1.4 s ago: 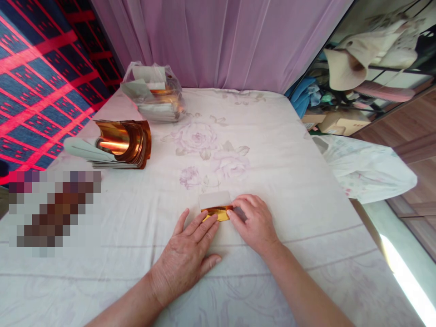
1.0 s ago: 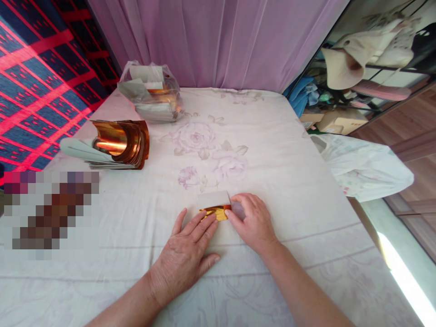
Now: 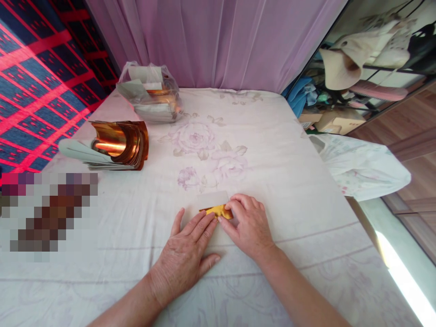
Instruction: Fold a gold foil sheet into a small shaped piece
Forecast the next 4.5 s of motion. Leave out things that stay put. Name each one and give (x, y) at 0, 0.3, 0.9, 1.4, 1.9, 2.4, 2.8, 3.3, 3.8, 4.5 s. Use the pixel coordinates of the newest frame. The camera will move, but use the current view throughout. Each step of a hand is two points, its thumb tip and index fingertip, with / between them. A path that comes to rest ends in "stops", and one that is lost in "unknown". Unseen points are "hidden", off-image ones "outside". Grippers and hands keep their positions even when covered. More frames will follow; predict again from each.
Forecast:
left hand: (219, 252)/(220, 221) (220, 253)/(218, 221) (220, 252)/(218, 222) (220, 251)/(218, 221) (221, 251)/(220, 221) (215, 250)/(215, 223) (207, 250)/(208, 224) (199, 249)/(198, 227) (208, 243)/(209, 217) (209, 244)/(209, 217)
right hand: (222, 215)/(226, 211) (227, 214)/(226, 210) (243, 207)/(232, 205) (228, 204)/(219, 199) (227, 213)/(219, 206) (226, 213)/(219, 206) (227, 213)/(219, 207) (226, 213)/(220, 212) (226, 213)/(215, 212) (229, 222)/(227, 202)

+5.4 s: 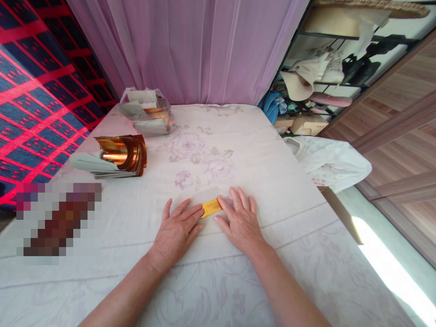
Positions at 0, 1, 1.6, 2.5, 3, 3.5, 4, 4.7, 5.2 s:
left hand: (200, 224)/(204, 212) (200, 220)/(202, 215) (200, 217)/(201, 214) (197, 217)/(197, 219) (197, 216)/(195, 219) (199, 228)/(205, 219) stops
right hand: (217, 216)/(218, 198) (209, 218)/(205, 216) (208, 216)/(206, 219) (210, 215)/(210, 221) stops

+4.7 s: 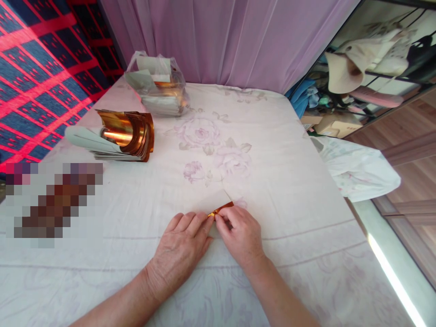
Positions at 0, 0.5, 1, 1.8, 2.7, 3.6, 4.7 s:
right hand: (221, 213)/(219, 219) (220, 213)/(219, 219) (221, 212)/(219, 219) (220, 213)/(220, 219) (219, 214)/(218, 218) (232, 222)/(225, 219) (221, 215)/(218, 214)

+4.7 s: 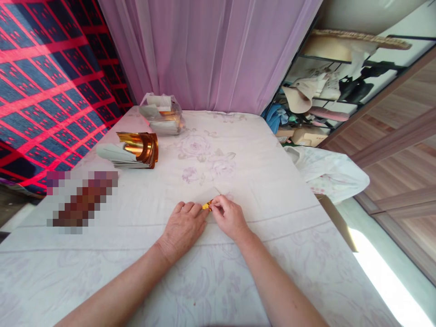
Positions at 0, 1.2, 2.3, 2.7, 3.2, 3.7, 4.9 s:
left hand: (203, 220)/(207, 211) (201, 218)/(202, 213) (197, 217)/(200, 211) (204, 219)/(207, 209) (205, 219)/(205, 209) (204, 213)/(202, 206) (206, 210)/(205, 205)
right hand: (213, 206)/(211, 206) (213, 205)/(211, 206) (213, 206)/(212, 207) (213, 206)/(211, 205) (215, 205)/(213, 207) (234, 210)/(224, 202) (218, 211)/(214, 212)

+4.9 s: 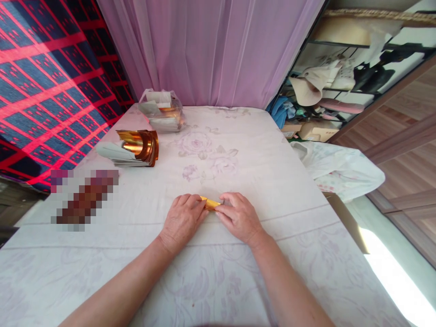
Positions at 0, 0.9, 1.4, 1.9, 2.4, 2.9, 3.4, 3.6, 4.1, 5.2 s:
left hand: (206, 209)/(205, 204) (203, 221)/(208, 213) (201, 220)/(209, 209) (202, 223)/(211, 211) stops

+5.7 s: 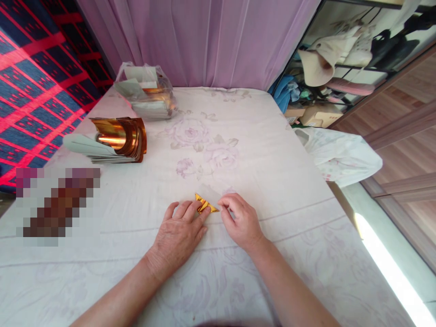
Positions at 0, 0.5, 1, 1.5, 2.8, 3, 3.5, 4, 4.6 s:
gold foil sheet with pale backing: (206, 203) (206, 202) (205, 203) (204, 203) (204, 206) (203, 208) (203, 212) stops
left hand: (203, 223)/(209, 209) (201, 226)/(208, 211) (198, 228)/(205, 215) (197, 226)/(204, 216) (191, 208)/(199, 198) (194, 211)/(200, 202) (197, 211)/(198, 208) (199, 215)/(199, 208) (198, 213)/(199, 214)
right hand: (224, 207)/(217, 207) (217, 208)/(213, 207) (211, 209)/(210, 209) (218, 211)/(210, 209) (212, 214)/(204, 209) (210, 213)/(204, 211) (212, 217)/(206, 212) (213, 214)/(208, 212) (213, 211)/(211, 213)

